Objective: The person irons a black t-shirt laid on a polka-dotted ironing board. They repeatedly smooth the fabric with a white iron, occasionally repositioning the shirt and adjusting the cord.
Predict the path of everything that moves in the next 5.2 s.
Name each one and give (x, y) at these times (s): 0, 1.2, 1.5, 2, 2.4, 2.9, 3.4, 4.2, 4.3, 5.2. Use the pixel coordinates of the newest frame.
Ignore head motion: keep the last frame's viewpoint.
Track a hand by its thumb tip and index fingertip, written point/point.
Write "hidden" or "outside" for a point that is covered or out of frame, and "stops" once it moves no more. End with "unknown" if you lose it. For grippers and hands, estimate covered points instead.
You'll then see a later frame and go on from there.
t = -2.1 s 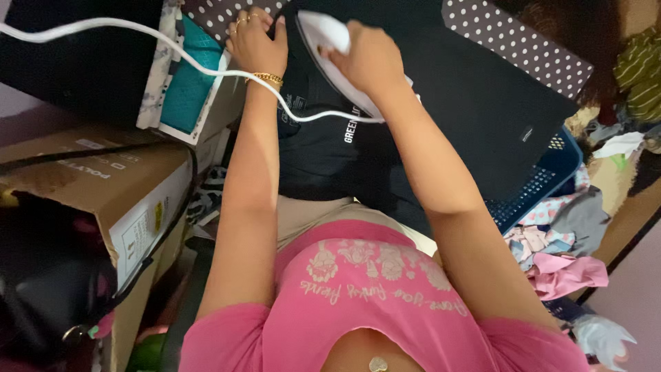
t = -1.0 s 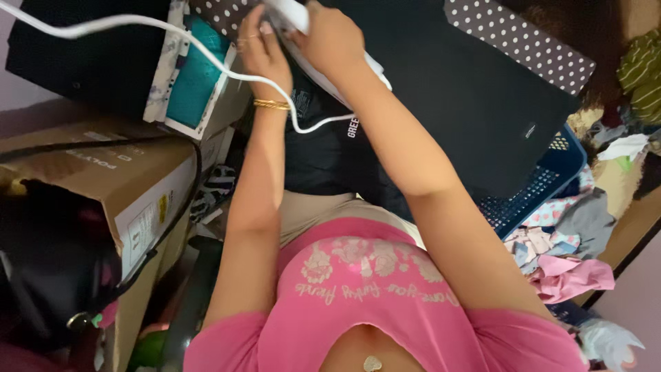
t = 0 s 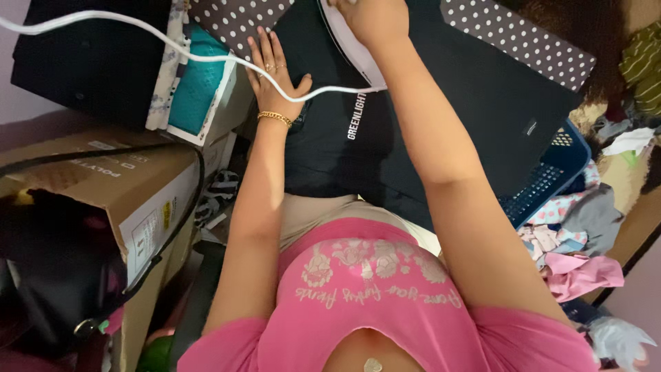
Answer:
white clothes iron: (362, 33) (436, 85) (385, 64) (471, 118) (349, 98) (386, 109) (324, 101) (295, 80) (294, 80) (390, 129)
black printed t-shirt: (415, 112) (415, 112) (415, 112) (415, 112) (415, 112) (387, 115) (381, 117) (374, 104) (374, 106) (381, 120)
left hand: (308, 78)/(270, 32) (331, 35)/(313, 2) (327, 35)/(308, 1) (325, 34)/(304, 5) (222, 69)/(199, 49) (275, 71)/(264, 77) (275, 94)/(269, 103) (265, 110)/(258, 118) (264, 110)/(257, 113) (331, 69)/(316, 39)
right hand: (332, 1)/(348, 1) (431, 58)/(450, 63) (365, 33)/(386, 32) (473, 93)/(484, 101) (320, 88)/(335, 73) (370, 91)/(396, 88) (296, 92)/(314, 77) (268, 76)/(283, 57) (265, 74)/(281, 54) (376, 111)/(398, 105)

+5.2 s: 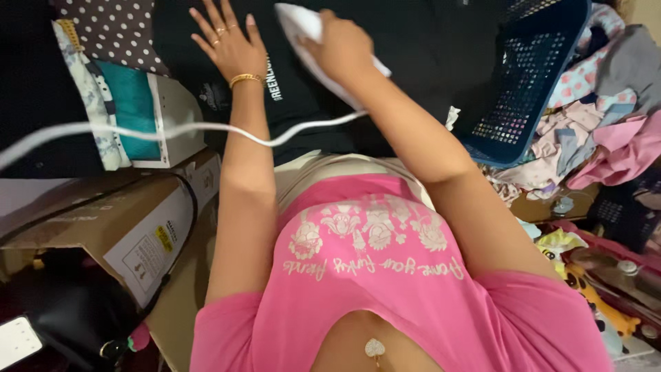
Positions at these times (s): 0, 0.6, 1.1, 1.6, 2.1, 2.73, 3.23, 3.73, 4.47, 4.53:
white clothes iron: (328, 54) (457, 37) (376, 28) (398, 14) outside outside outside (312, 8) outside outside
left hand: (249, 19)/outside (251, 23)/outside (322, 40)/(298, 8) (323, 38)/(298, 5) outside (291, 15)/outside (271, 17)/outside (267, 12)/outside (274, 11)/outside (275, 13)/outside
right hand: (303, 41)/(326, 24) (453, 0)/(464, 16) (368, 8)/(384, 0) unknown

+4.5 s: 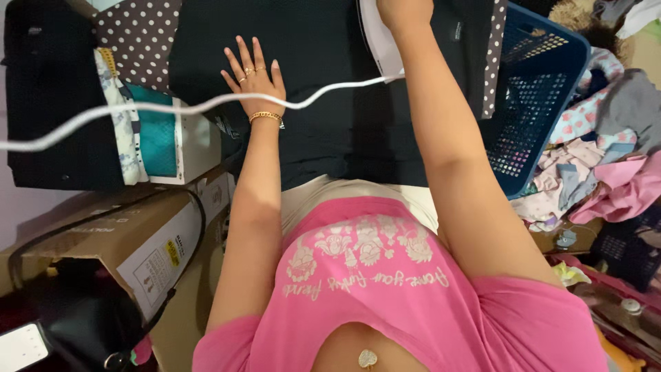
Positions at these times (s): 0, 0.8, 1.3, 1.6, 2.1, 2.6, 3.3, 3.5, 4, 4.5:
white clothes iron: (387, 23) (453, 52) (462, 53) (462, 53) (454, 45) (473, 84) (484, 52) (494, 27) (476, 51) (485, 34)
left hand: (274, 64)/(253, 39) (382, 77)/(375, 44) (386, 79)/(380, 47) (388, 79)/(382, 47) (383, 77)/(378, 44) (446, 27)/(460, 6) outside outside (456, 19)/outside (444, 18)/outside
right hand: outside (481, 10)/(485, 24) (520, 16)/(528, 17) outside (456, 24)/(480, 13) (479, 80)/(493, 68) (491, 38)/(516, 31) (502, 9)/(524, 4) (483, 36)/(508, 26) (493, 16)/(512, 6)

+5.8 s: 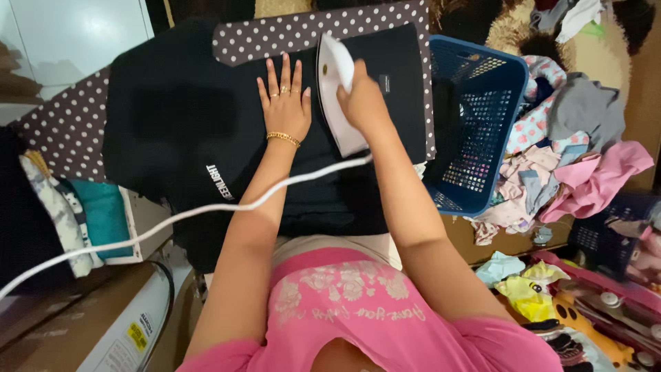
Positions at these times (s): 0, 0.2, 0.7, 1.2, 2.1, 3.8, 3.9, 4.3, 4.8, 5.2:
white clothes iron: (345, 97) (342, 82) (338, 95) (364, 79) (359, 82) (398, 133) (402, 140) (418, 165) (418, 138) (363, 168)
left hand: (307, 92)/(297, 62) (305, 89)/(293, 60) (275, 101)/(259, 76) (276, 100)/(253, 76) (272, 99)/(246, 75) (280, 122)/(263, 98) (289, 138)/(273, 113) (290, 153)/(271, 131) (265, 160)/(244, 139) (233, 161)/(218, 145)
right hand: (340, 88)/(354, 69) (338, 73)/(352, 53) (311, 92)/(338, 78) (331, 72)/(363, 62) (364, 50)/(380, 55) (413, 110)/(420, 114) unknown

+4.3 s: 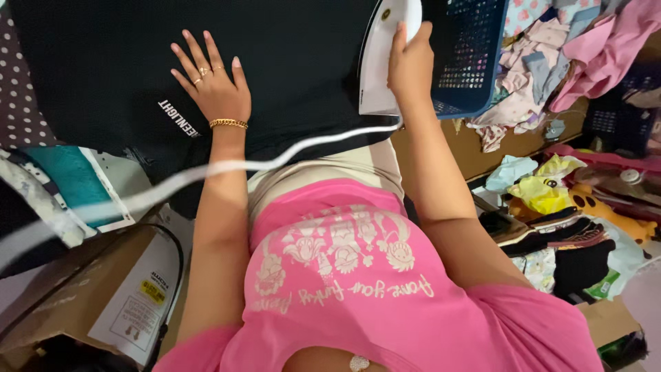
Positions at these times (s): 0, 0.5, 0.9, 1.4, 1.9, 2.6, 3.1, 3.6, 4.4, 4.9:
white clothes iron: (388, 54) (389, 21) (321, 65) (243, 46) (309, 50) (301, 20) (271, 4) outside (95, 35) (82, 46)
black printed t-shirt: (243, 72) (243, 72) (243, 72) (243, 72) (243, 72) (243, 72) (243, 72) (243, 72) (243, 72) (210, 38)
left hand: (235, 59)/(205, 31) (208, 71)/(177, 47) (170, 77)/(148, 59) (166, 87)/(126, 80) (166, 85)/(129, 78) (145, 89)/(116, 81) (146, 90)/(118, 82) (162, 85)/(114, 77) (99, 102)/(68, 99) (43, 71)/(40, 81)
right hand: (401, 20)/(410, 26) outside (303, 71)/(313, 40) (214, 49)/(236, 25) (282, 52)/(310, 32) outside unknown

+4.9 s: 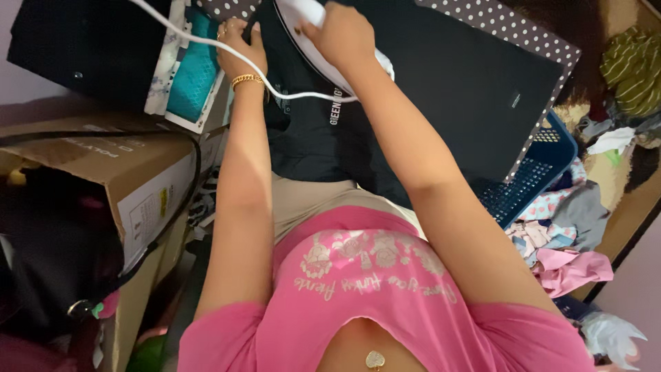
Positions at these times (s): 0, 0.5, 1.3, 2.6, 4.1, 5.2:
white clothes iron: (328, 46) (328, 91) (440, 102) (462, 113) (500, 137) (305, 32)
black printed t-shirt: (396, 101) (395, 99) (412, 121) stops
left hand: (256, 23)/(244, 26) (250, 26)/(245, 28) (336, 60)/(319, 28) (334, 64)/(318, 32) (361, 78)/(346, 44) (285, 103)/(264, 78)
right hand: (299, 25)/(323, 12) (298, 81)/(326, 70) (431, 77)/(457, 84) (460, 84)/(481, 92) (537, 112)/(532, 120) (281, 11)/outside

